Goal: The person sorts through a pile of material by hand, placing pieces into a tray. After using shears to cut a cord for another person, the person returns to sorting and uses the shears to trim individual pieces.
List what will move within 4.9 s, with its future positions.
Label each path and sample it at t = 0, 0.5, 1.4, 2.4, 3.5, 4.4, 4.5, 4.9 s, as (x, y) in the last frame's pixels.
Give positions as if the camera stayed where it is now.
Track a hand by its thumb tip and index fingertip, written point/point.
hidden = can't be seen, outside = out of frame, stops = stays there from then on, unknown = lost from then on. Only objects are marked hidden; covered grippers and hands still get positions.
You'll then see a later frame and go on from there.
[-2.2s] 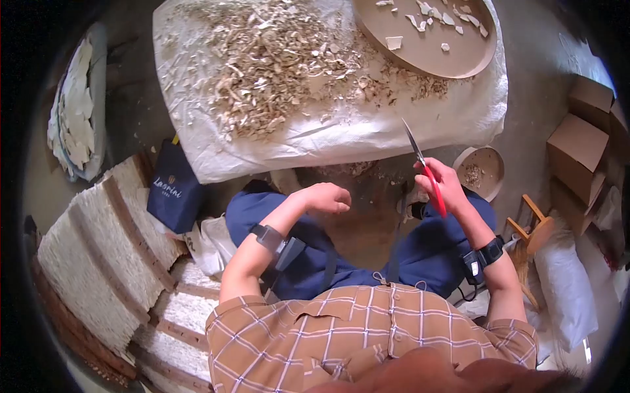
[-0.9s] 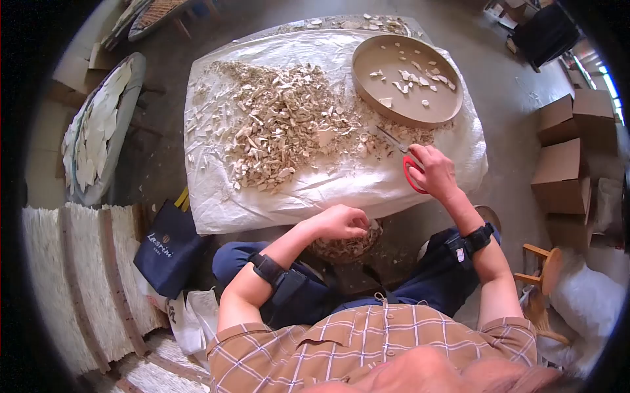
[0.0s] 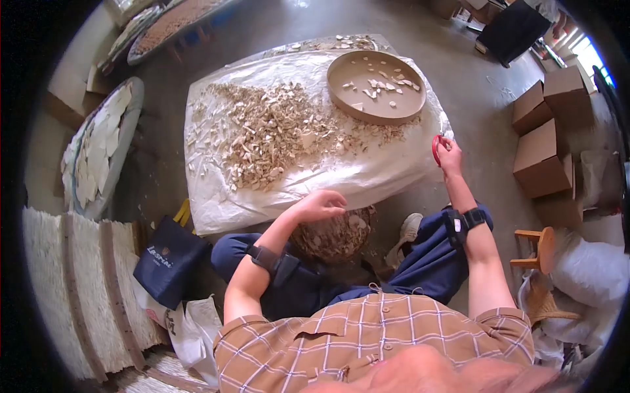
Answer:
red-handled shears: (438, 143) (425, 134) stops
small white fragment: hidden hidden hidden hidden (282, 168) (342, 154) hidden hidden
left hand: (342, 211)/(344, 203) (295, 150)/(299, 147) (275, 170)/(274, 167) (326, 146)/(327, 136) (277, 169)/(279, 167) (314, 133)/(311, 131) (294, 127)/(292, 126) (304, 143)/(301, 133)
right hand: (437, 143)/(441, 140) (426, 136)/(429, 134) (380, 134)/(378, 126) (340, 141)/(335, 134) (363, 127)/(356, 125) (348, 145)/(338, 152) (365, 122)/(355, 122) (385, 117)/(377, 115)

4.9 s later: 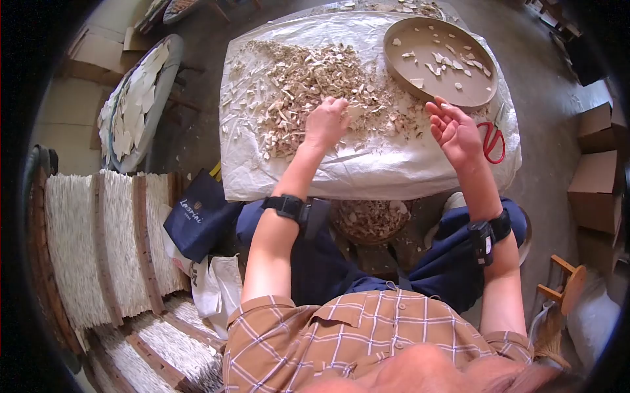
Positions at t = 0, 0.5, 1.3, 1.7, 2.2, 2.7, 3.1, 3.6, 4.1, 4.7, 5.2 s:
large flat tan chip: (352, 114) hidden hidden (381, 117) (391, 129) (383, 132) (382, 133) (381, 126) (379, 121) (382, 124) (367, 107)
white triangular chip: hidden hidden (392, 124) (408, 120) hidden hidden hidden hidden hidden hidden hidden
left hand: (348, 118)/(345, 106) (352, 114)/(351, 112) (382, 129)/(385, 123) (370, 122)/(373, 115) (380, 134)/(382, 127) (381, 133)/(383, 134) (385, 136)/(387, 136) (380, 127)/(382, 128) (381, 124)/(383, 124) (383, 123)/(384, 124) (371, 108)/(372, 107)
right hand: (448, 106)/(439, 101) (426, 123)/(419, 117) (401, 127)/(396, 119) (410, 126)/(407, 115) (400, 131)/(395, 127) (395, 133)/(389, 135) (394, 134)/(388, 139) (399, 129)/(394, 134) (406, 134)/(401, 133) (399, 132)/(396, 136) (387, 170)/(379, 167)

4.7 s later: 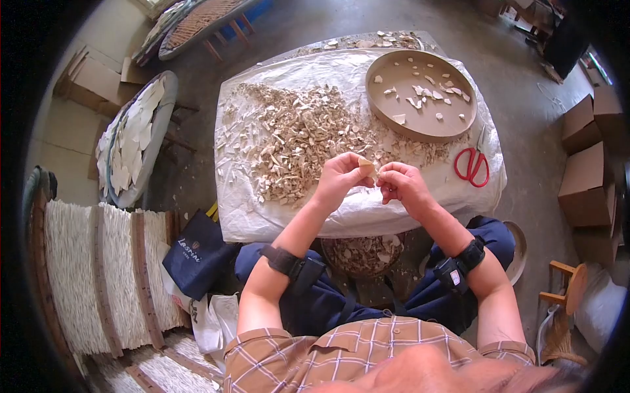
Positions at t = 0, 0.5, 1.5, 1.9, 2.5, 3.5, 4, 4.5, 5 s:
large flat tan chip: (366, 165) (352, 150) (400, 114) (415, 119) stops
left hand: (367, 165)/(368, 165) (355, 151)/(356, 150) (388, 120)/(388, 105) (318, 118)/(320, 110) (342, 147)/(340, 140) (340, 137)/(338, 138) (380, 173)/(382, 174) (368, 152)/(371, 153) (334, 128)/(336, 124)
right hand: (382, 172)/(380, 176) (374, 209)/(366, 205) (375, 238)/(378, 238) (379, 230)/(375, 232) (388, 227)/(384, 227) (391, 216)/(388, 216) (385, 168)/(382, 168) (390, 166)/(385, 167) (431, 119)/(419, 116)

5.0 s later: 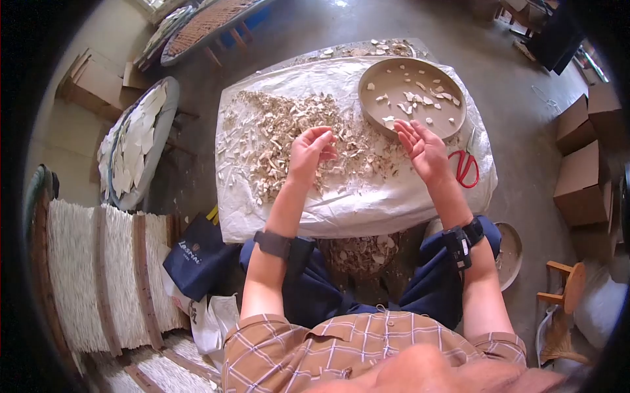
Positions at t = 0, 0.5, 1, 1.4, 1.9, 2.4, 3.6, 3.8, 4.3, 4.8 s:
small cream fragment: hidden hidden hidden hidden hidden (372, 161) (369, 167) (370, 157) (374, 161) (394, 172)
left hand: (326, 133)/(328, 130) (343, 142)/(343, 129) (341, 142)/(342, 137) (338, 156)/(339, 152) (337, 136)/(338, 135) (368, 164)/(370, 162) (351, 144)/(359, 139) (361, 153)/(365, 149) (366, 154)/(369, 153) (337, 139)/(338, 134)
right hand: (417, 123)/(406, 121) (406, 154)/(400, 149) (403, 159)/(398, 156) (389, 163)/(385, 161) (395, 167)/(390, 164) (375, 161)/(374, 165) (372, 167)/(367, 178) (384, 155)/(375, 159) (382, 159)/(377, 162) (400, 169)/(401, 172)

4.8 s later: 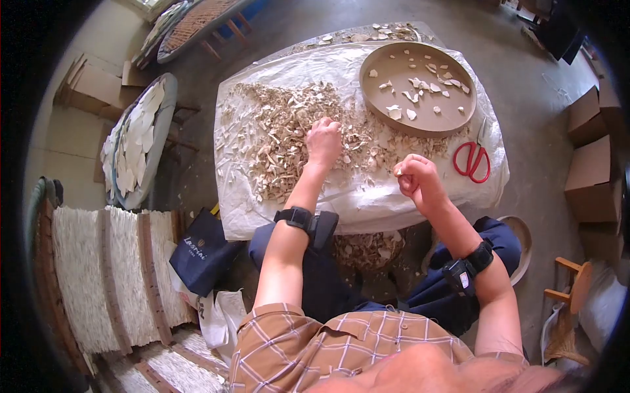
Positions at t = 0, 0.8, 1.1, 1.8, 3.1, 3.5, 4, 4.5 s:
broken white chip fragment: hidden hidden hidden hidden hidden hidden (382, 165) (384, 180)
left hand: (337, 131)/(339, 126) (367, 167)/(369, 164) (329, 149)/(323, 140) (334, 150)/(329, 146) (370, 155)/(375, 153) (369, 158)/(375, 158) (362, 151)/(371, 150) (372, 159)/(375, 156)
right hand: (404, 166)/(405, 170) (384, 157)/(374, 164) (379, 165)/(371, 171) (391, 163)/(385, 168) (384, 159)/(385, 161) (382, 159)/(381, 160) stops

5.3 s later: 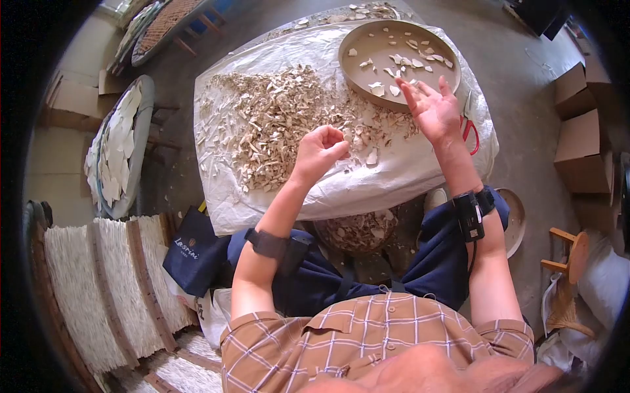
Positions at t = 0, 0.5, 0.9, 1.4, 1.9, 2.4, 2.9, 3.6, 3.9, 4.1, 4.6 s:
red-handled shears: (467, 126) (463, 125) (472, 127) (396, 153) (383, 153) (382, 158) (381, 162) (380, 156) (380, 158) (379, 160) (385, 152)
thick bark-edged cream chip: (353, 131) (348, 130) (349, 124) (340, 122) (346, 126) (349, 128) (345, 130) (340, 119) stops
left hand: (346, 143)/(345, 140) (347, 138)/(346, 136) (347, 131)/(347, 128) (337, 128)/(342, 120) (344, 133)/(348, 126) (348, 137)/(352, 133) (347, 138)/(351, 135) (333, 127)/(337, 120) stops
right hand: (433, 79)/(412, 78) (461, 132)/(470, 128) (467, 128)/(481, 120) (386, 156)/(391, 129) (374, 167)/(384, 137) (372, 171)/(381, 144) (374, 166)/(381, 149) (369, 163)/(381, 141) (368, 163)/(378, 142) (368, 164)/(377, 149) (378, 159)/(386, 140)

